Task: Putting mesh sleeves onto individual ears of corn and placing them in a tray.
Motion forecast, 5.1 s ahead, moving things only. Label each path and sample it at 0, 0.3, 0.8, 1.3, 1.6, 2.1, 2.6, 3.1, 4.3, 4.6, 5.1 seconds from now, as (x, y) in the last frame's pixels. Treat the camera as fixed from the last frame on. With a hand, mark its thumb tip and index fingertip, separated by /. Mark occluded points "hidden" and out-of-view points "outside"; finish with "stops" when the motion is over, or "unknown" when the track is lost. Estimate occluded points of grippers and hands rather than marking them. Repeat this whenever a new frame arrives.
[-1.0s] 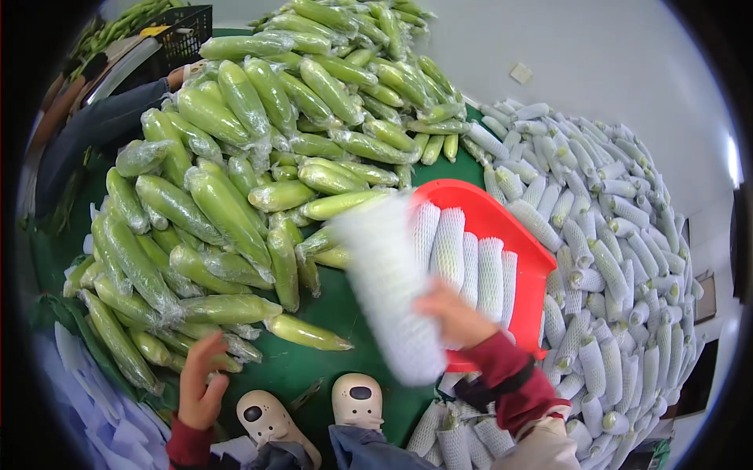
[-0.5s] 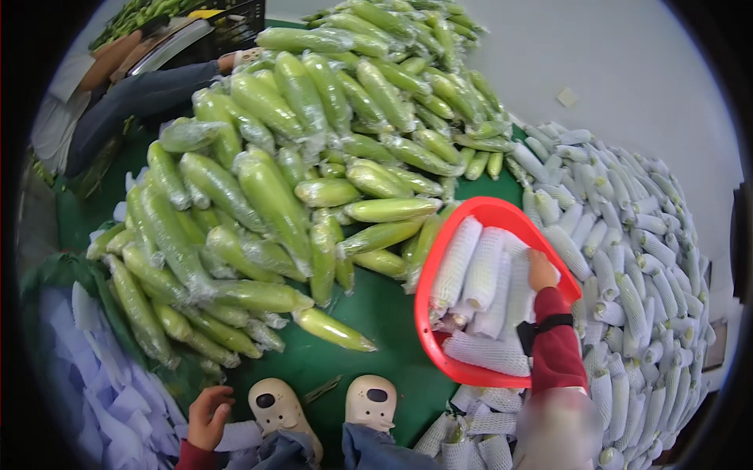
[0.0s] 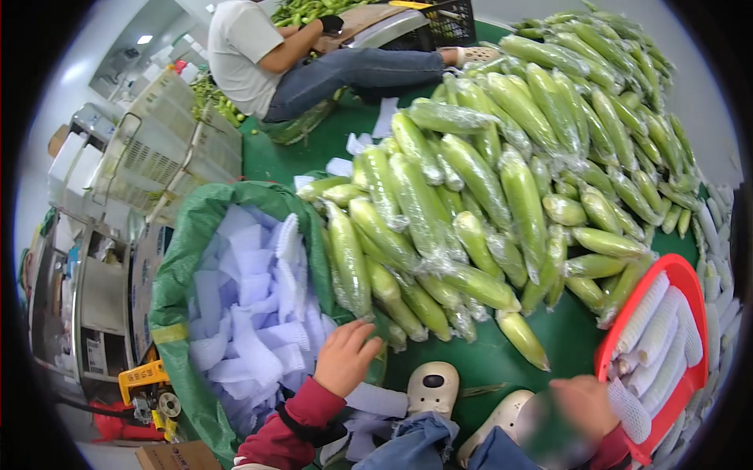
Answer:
plastic-wrapped yellow-green corn ear: (522, 340) (522, 340) (522, 340) (522, 340) (522, 340) (520, 351) (518, 361) (515, 370) (499, 358) (508, 376) (690, 360)
white foam mesh sleeve: hidden hidden (443, 364) (482, 416) (543, 399) (515, 375) (521, 386) (512, 369) (499, 356) (507, 374) (690, 360)
left hand: (367, 352)/(372, 340) (299, 266)/(279, 246) (390, 337)/(378, 306) (497, 363)/(495, 362) (513, 381)/(522, 375) (503, 350)/(513, 351) (509, 344)/(515, 353) (502, 347)/(506, 356) (497, 338)/(498, 341) (509, 323)/(516, 335) (479, 353)/(496, 325)
right hand: (564, 395)/(562, 385) (509, 398)/(507, 389) (537, 364)/(525, 337) (509, 381)/(501, 378) (525, 384)/(528, 373) (531, 362)/(528, 361) (531, 354)/(523, 360) (531, 352)/(523, 353) (526, 336)/(514, 339) (541, 329)/(531, 327) (680, 388)/(701, 366)

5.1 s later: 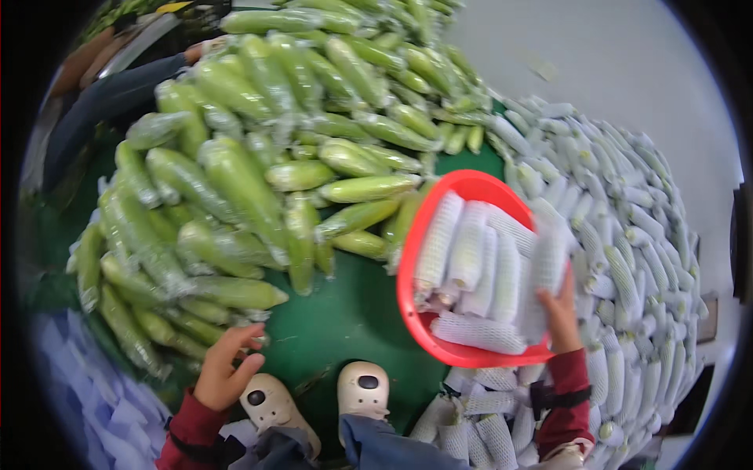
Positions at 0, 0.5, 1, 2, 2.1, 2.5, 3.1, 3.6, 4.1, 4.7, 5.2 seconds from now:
plastic-wrapped yellow-green corn ear: (546, 268) (548, 285) (549, 302) stops
white foam mesh sleeve: (546, 268) (548, 285) (549, 302) stops
plastic-wrapped green corn ear: (237, 293) (237, 293) (237, 293) (243, 306) (280, 319) (314, 334) (322, 329) (327, 323) (321, 344) (499, 256) (502, 271)
white foam mesh sleeve: hidden hidden (186, 406) (259, 318) (316, 352) (326, 379) (304, 317) (323, 324) (313, 340) (499, 256) (502, 271)
left hand: (267, 361)/(268, 327) (145, 391)/(130, 373) (216, 348)/(213, 347) (242, 317)/(239, 297) (275, 336)/(276, 311) (312, 352)/(318, 323) (310, 320)/(316, 314) (311, 322)/(315, 317) (299, 317)/(317, 317) (216, 370)/(211, 345) (108, 373)/(88, 352)

